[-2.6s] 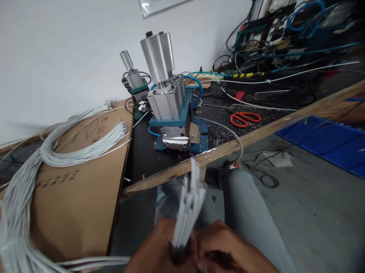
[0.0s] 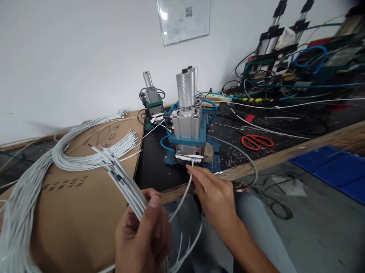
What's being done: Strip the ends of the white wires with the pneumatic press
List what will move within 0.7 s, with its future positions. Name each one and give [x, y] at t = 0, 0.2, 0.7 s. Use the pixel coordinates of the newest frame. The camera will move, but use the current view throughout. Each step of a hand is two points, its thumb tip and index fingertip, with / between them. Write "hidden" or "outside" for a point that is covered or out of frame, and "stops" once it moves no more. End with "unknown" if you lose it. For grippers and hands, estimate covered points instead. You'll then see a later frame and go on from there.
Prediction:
bundle of white wires: [130, 193] [135, 193] [140, 198]
left hand: [167, 190]/[159, 201] [168, 189]/[162, 200] [171, 196]/[166, 203]

